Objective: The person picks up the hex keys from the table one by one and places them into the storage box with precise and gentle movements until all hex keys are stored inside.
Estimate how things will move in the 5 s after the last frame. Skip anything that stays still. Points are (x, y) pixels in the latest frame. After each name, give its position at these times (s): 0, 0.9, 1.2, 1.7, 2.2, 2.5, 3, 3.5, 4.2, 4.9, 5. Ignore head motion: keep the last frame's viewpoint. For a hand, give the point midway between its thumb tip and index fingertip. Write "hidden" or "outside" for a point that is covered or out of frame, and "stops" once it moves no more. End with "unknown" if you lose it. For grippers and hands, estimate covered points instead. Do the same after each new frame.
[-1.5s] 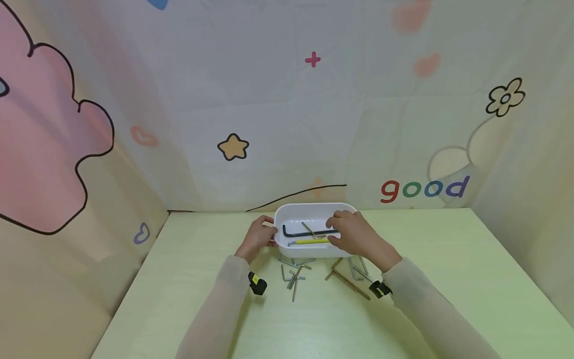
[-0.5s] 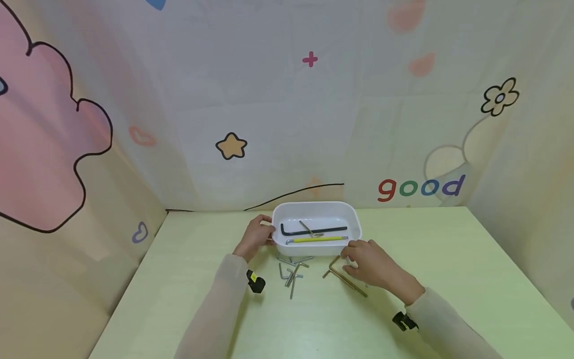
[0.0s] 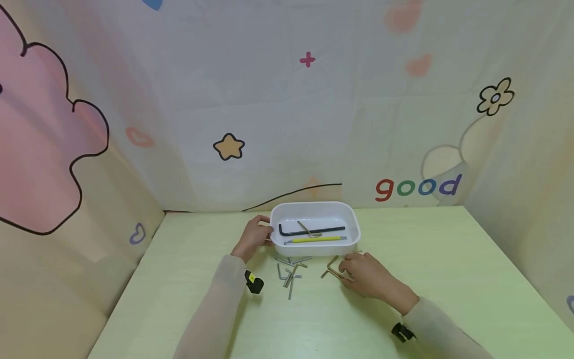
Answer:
large gold hex key: (339, 275) (341, 276) (341, 276) (340, 276) (339, 273) (339, 268) (337, 261) (336, 257) (328, 244) (322, 222) (321, 221)
right hand: (342, 272) (344, 271) (345, 272) (344, 271) (343, 269) (342, 266) (340, 260) (339, 256) (333, 243) (326, 224) (325, 222)

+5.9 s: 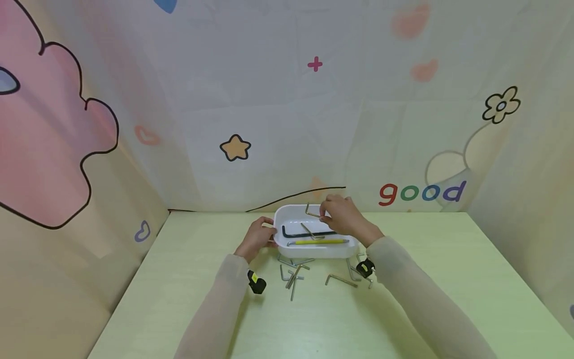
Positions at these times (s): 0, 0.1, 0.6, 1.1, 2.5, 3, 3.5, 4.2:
large gold hex key: (318, 216) (318, 216) (315, 216) (314, 217) hidden (326, 225) stops
right hand: (322, 217) (321, 217) (319, 216) (317, 217) (313, 217) (318, 229) (326, 242) (335, 259)

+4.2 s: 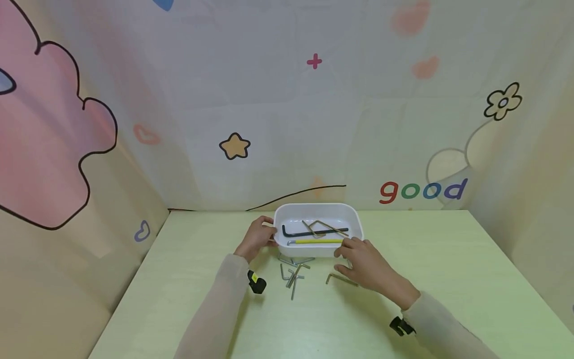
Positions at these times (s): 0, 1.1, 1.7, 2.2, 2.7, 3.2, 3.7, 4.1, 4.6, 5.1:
medium gold hex key: (341, 278) (341, 276) (340, 280) (340, 279) (338, 272) (340, 264) (338, 259) (337, 247) (332, 231) (326, 223)
right hand: (336, 258) (343, 273) (346, 274) (345, 274) (342, 268) (344, 260) (342, 256) (341, 244) (336, 231) (328, 222)

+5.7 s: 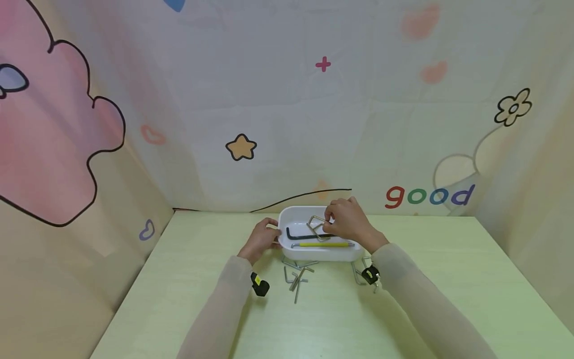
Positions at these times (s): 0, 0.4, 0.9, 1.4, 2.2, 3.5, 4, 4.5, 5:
medium gold hex key: (325, 220) (319, 221) (319, 225) (319, 225) (313, 231) (306, 229) stops
right hand: (328, 221) (323, 222) (323, 224) (323, 224) (320, 223) (318, 229) (328, 236) (338, 246) (348, 262)

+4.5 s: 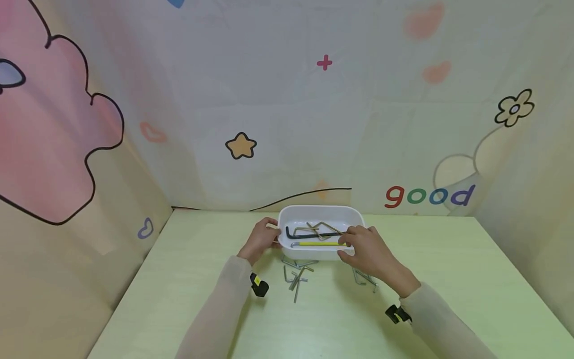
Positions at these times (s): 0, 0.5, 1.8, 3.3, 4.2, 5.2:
silver hex key: (368, 278) hidden (363, 276) (365, 280) (365, 271) (365, 247)
right hand: (339, 245) (348, 261) (365, 267) (372, 277) (368, 270) (368, 249)

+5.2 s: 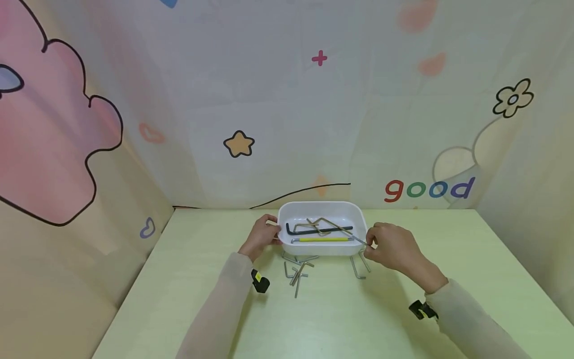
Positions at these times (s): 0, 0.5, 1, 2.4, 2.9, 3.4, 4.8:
silver hex key: (364, 242) (355, 230) (340, 216) (327, 211) (324, 215) (322, 223) (321, 225)
right hand: (367, 244) (358, 232) (344, 219) (331, 213) (329, 216) (327, 214) (335, 221)

